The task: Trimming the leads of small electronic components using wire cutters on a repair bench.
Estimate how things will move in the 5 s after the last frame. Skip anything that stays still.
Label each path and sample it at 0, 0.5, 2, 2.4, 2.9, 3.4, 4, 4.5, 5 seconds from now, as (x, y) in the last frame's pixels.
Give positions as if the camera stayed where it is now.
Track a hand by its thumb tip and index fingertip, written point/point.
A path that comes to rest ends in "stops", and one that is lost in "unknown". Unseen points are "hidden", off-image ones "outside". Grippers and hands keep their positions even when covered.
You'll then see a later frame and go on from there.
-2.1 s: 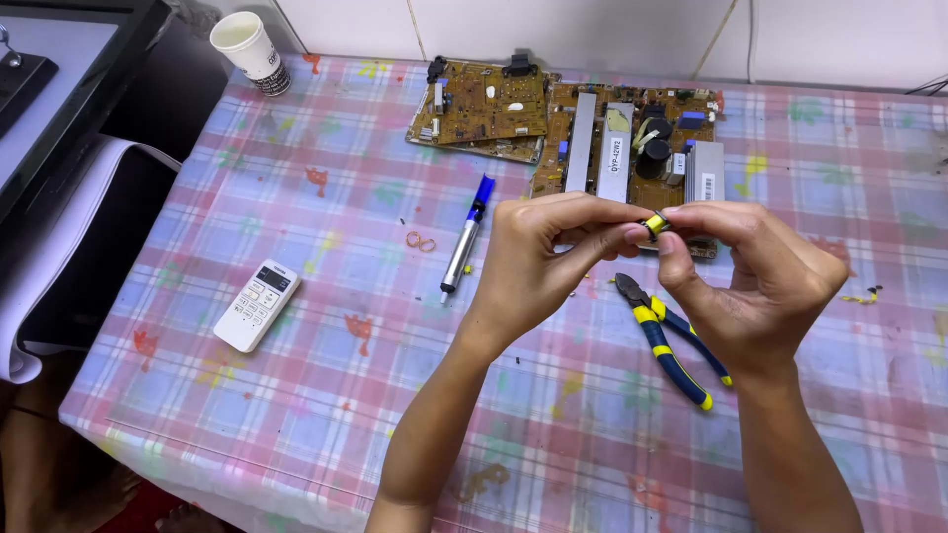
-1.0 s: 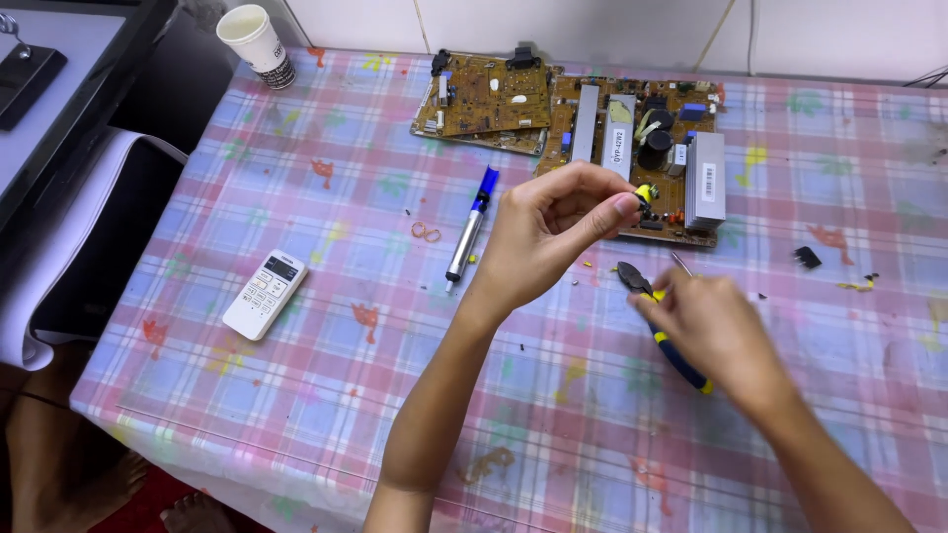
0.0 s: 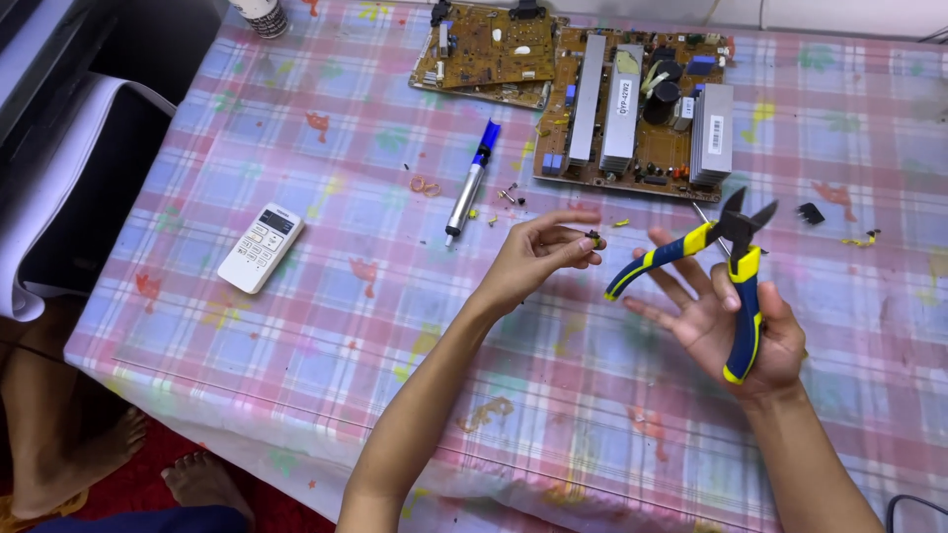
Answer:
blue and yellow wire cutters: (715, 271) (638, 292) (632, 308) (639, 307) (641, 308) (641, 306) (619, 280) (599, 264) (605, 259)
small yellow and black electronic component: (594, 240) (578, 220) (589, 239) (592, 238) (594, 238) (594, 236) (568, 217) (543, 204) (545, 199)
left hand: (591, 247)/(601, 219) (573, 228)/(580, 201) (584, 245)/(592, 224) (586, 244)/(592, 222) (586, 242)/(594, 222) (584, 238)/(594, 220) (561, 221)/(569, 201) (538, 209)/(544, 190) (541, 206)/(546, 187)
right hand: (759, 289)/(737, 311) (701, 301)/(647, 315) (680, 323)/(625, 319) (700, 324)/(632, 319) (736, 318)/(632, 321) (727, 315)/(633, 317) (657, 297)/(616, 295) (626, 268)/(600, 277) (661, 251)/(600, 275)

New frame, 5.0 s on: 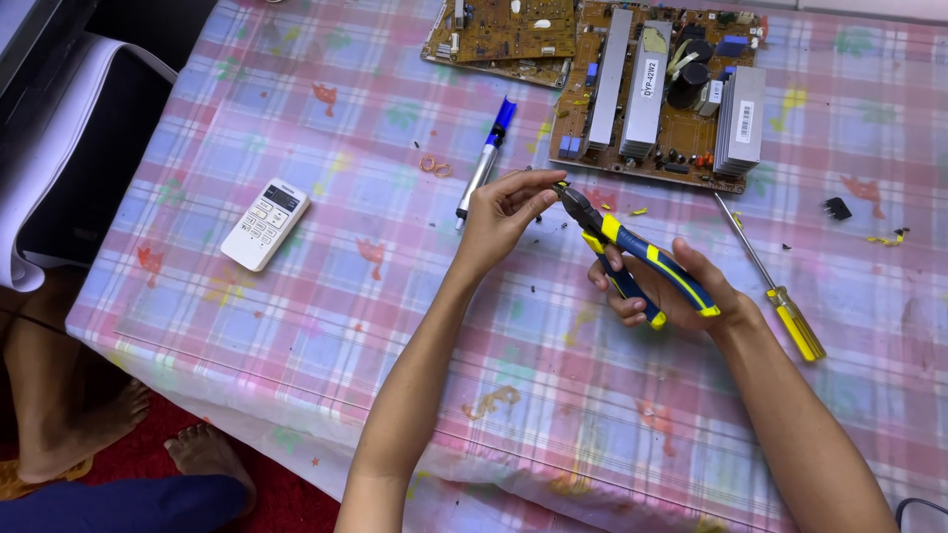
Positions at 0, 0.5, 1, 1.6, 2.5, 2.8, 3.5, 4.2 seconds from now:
small yellow and black electronic component: (561, 185) (559, 189) (556, 180) (562, 190) (561, 200) (561, 202) (573, 180) (583, 166)
left hand: (556, 192)/(563, 172) (554, 195)/(562, 175) (547, 188)/(554, 173) (553, 192)/(562, 178) (561, 201)/(564, 193) (560, 203)/(563, 194) (565, 192)/(553, 151) (649, 247)/(624, 250)
right hand: (683, 245)/(615, 266) (692, 249)/(612, 270) (632, 298)/(607, 280) (677, 281)/(601, 265) (692, 270)/(614, 276) (684, 274)/(633, 276) (688, 266)/(636, 233) (647, 243)/(631, 220)

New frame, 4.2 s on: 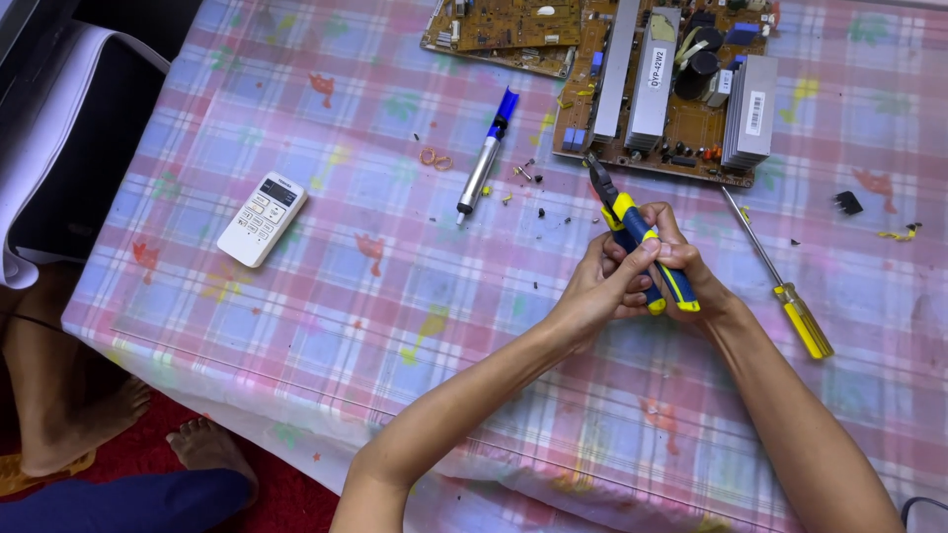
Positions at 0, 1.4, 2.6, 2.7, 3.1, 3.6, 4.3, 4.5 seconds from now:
small yellow and black electronic component: (588, 160) (600, 147) (593, 166) (593, 168) (593, 169) (591, 171) (613, 143) (618, 112)
left hand: (656, 244)/(629, 245) (694, 288)/(618, 227) (690, 294)/(618, 225) (685, 291)/(618, 223) (693, 289)/(620, 222) (690, 287)/(621, 224) (697, 295)/(609, 203) (682, 298)/(570, 185)
right hand: (654, 239)/(637, 215) (607, 249)/(600, 250) (610, 265)/(610, 265) (611, 265)/(612, 265) (609, 266)/(610, 268) (605, 267)/(607, 269) (621, 254)/(626, 253) (590, 228)/(596, 220)

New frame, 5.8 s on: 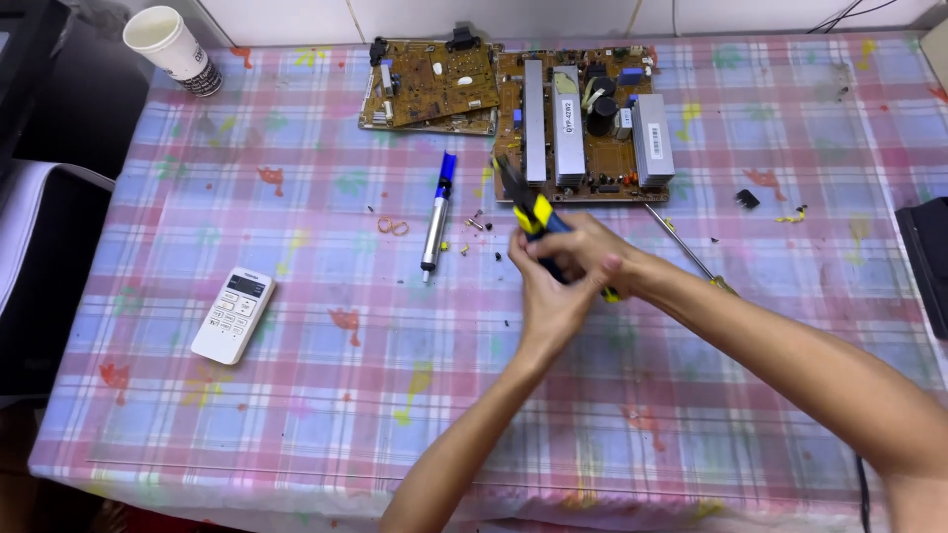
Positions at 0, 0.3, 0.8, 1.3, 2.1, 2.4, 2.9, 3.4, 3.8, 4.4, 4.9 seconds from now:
blue and yellow wire cutters: (548, 234) (551, 247) (556, 250) (556, 251) (547, 257) (548, 258) (550, 254) (581, 240) stops
small yellow and black electronic component: (496, 161) (530, 169) (560, 176) (512, 160) (434, 133) (457, 149) (499, 178) (539, 245) (549, 262) (562, 266) (561, 268)
left hand: (620, 254)/(522, 224) (613, 273)/(529, 233) (602, 283)/(530, 233) (599, 279)/(536, 240) (508, 185)/(481, 176) (444, 130)/(417, 111) (497, 185)/(500, 171) (539, 250)/(538, 233) (547, 261)/(549, 251) (559, 271)/(562, 258) (560, 270)/(566, 259)
right hand: (522, 252)/(529, 252) (524, 253)/(536, 252) (574, 246)/(530, 245) (585, 260)/(535, 252) (539, 250)/(520, 255) (537, 253)/(529, 256) (550, 235)/(523, 246) (574, 269)/(586, 216) (567, 254)/(579, 226) (564, 263)/(565, 257) (565, 263)/(563, 260)

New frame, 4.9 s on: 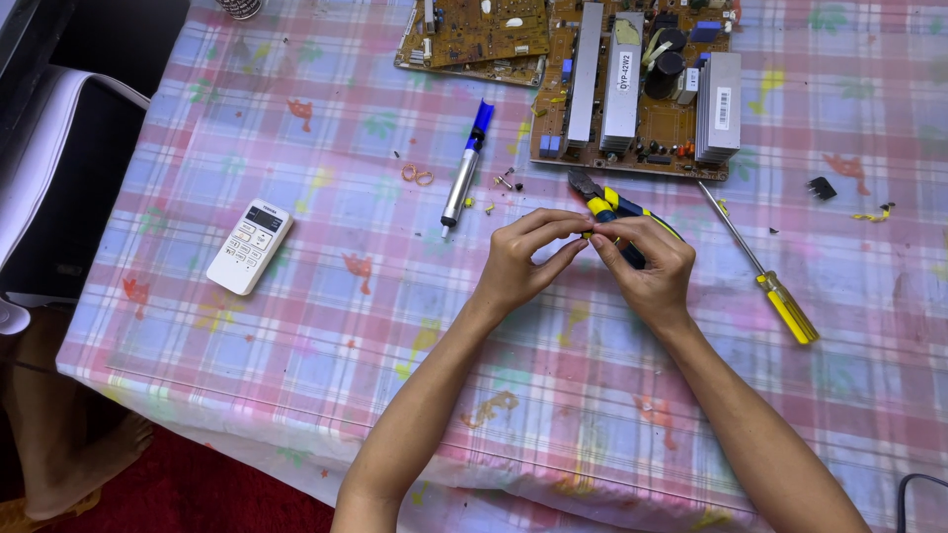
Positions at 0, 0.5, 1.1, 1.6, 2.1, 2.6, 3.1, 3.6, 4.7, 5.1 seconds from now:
small yellow and black electronic component: (588, 234) (591, 237) hidden hidden hidden (582, 235) (585, 237) hidden (572, 209) (562, 208)
left hand: (587, 237)/(594, 225) (585, 240)/(597, 229) (593, 248)/(609, 241) (598, 251)/(609, 234) (602, 243)/(613, 244) (583, 236)/(591, 226) (584, 236)/(589, 226) (579, 224)/(577, 227) (570, 210)/(577, 200) (559, 213)/(564, 199)
right hand: (593, 230)/(592, 227) (597, 232)/(597, 228) (609, 236)/(609, 242) (605, 233)/(605, 240) (606, 235)/(600, 242) (598, 232)/(592, 220) (594, 235)/(594, 229) (582, 229)/(585, 224) (582, 198)/(583, 206) (574, 208)/(568, 200)

